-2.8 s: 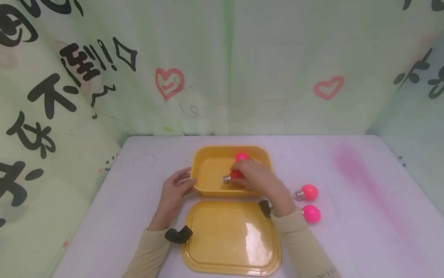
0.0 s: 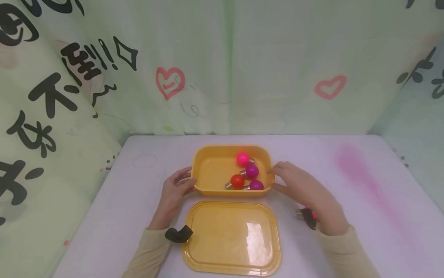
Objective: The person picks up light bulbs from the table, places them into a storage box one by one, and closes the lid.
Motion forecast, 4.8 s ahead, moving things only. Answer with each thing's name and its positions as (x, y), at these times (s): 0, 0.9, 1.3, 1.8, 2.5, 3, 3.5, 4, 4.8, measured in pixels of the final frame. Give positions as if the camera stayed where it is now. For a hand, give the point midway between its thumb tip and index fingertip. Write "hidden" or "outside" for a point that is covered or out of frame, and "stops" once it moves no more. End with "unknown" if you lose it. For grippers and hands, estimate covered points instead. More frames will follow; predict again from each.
coral pink light bulb: (309, 192) (309, 192) (309, 192) (306, 190) (302, 185) (297, 180) (290, 177) (274, 177) (252, 179)
right hand: (275, 181) (298, 191) (301, 194) (302, 196) (299, 188) (293, 185) (286, 182) (272, 180) (250, 183)

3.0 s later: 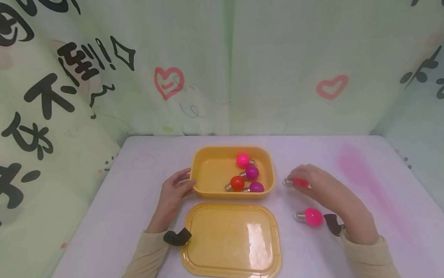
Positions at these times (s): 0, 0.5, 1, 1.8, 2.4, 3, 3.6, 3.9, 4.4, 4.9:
coral pink light bulb: (298, 183) (291, 180) (274, 179) (252, 181) (244, 181) (237, 180) stops
right hand: (294, 187) (286, 184) (272, 182) (250, 185) (243, 186) (237, 185) (235, 185) (235, 185) (241, 186) (250, 185)

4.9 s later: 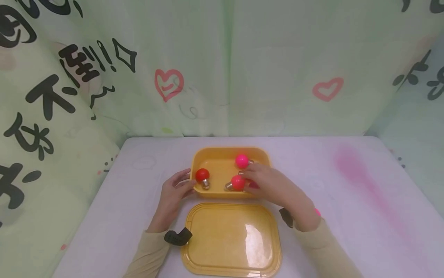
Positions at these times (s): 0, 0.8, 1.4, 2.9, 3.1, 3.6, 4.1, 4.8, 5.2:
hot pink light bulb: (318, 213) (318, 213) (318, 213) (306, 211) (306, 210) (302, 205) (295, 200) (281, 188) (272, 180)
right hand: (250, 184) (272, 190) (286, 197) (303, 215) (301, 214) (295, 209) (288, 204) (274, 193) (265, 186)

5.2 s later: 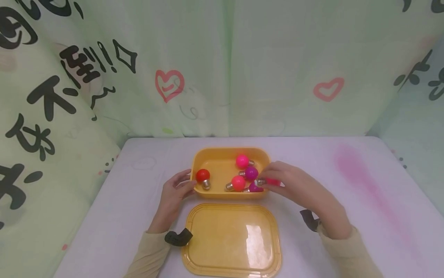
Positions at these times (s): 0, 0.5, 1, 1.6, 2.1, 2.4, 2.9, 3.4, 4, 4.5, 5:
hot pink light bulb: (271, 182) (258, 181) (246, 181) (241, 181) (239, 181) (238, 181) (236, 181) (237, 183) stops
left hand: (200, 175) (201, 175) (201, 175) (201, 175) (201, 175) (200, 175) (201, 175) (201, 175) (194, 175) (192, 179) (191, 187)
right hand: (266, 186) (254, 185) (243, 186) (239, 187) (238, 187) (237, 186) (235, 185) (235, 183) (241, 177) (250, 183) (264, 190)

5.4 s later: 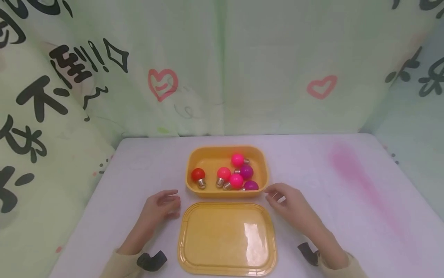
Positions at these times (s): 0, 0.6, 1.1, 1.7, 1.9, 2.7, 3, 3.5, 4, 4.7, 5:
yellow plastic box lid: (228, 239) (228, 239) (227, 238) (227, 237) (227, 237) (227, 227) (226, 220) (223, 207) (222, 194) (224, 182) (225, 183)
left hand: (186, 195) (185, 207) (188, 213) (190, 218) (190, 218) (186, 210) (184, 204) (178, 193) (175, 182) (174, 175) (176, 174)
right hand: (270, 194) (272, 213) (274, 221) (274, 221) (273, 219) (276, 210) (277, 208) (277, 196) (279, 188) (283, 180) (284, 179)

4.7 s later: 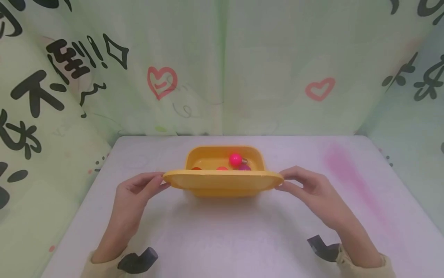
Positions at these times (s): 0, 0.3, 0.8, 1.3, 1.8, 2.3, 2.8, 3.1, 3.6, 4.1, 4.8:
yellow plastic box lid: (223, 181) (224, 182) (228, 181) (229, 177) (228, 177) (226, 175) (225, 172) stops
left hand: (173, 174) (175, 173) (181, 177) (184, 177) (187, 176) (189, 174) (189, 170) (189, 168) stops
right hand: (282, 180) (283, 179) (283, 177) (283, 171) (279, 171) (275, 171) (273, 169) (273, 168) (272, 164) stops

